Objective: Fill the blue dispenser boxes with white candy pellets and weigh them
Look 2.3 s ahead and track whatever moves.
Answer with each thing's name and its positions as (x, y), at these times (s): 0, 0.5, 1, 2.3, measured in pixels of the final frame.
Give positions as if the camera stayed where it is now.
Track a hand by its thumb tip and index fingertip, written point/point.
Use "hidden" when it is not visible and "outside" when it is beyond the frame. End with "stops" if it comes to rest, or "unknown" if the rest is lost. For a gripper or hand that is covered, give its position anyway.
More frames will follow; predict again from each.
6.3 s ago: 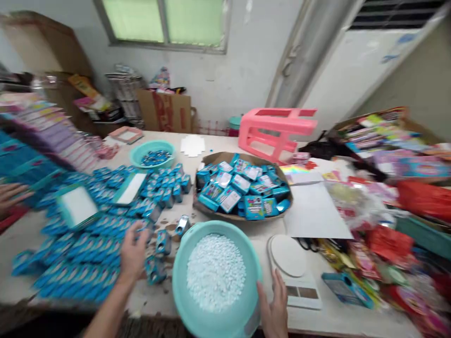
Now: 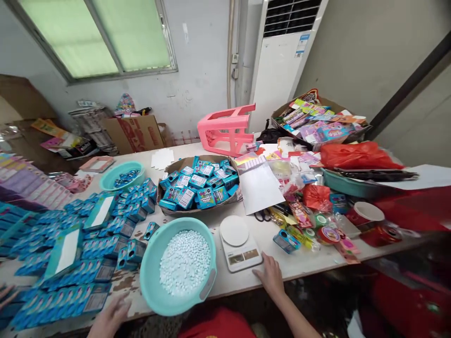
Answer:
blue dispenser box: hidden (209, 196) (206, 205) (190, 195)
right hand: (258, 268)/(261, 253) (259, 264)/(265, 253) (267, 296)/(275, 284) (282, 245)/(295, 237)

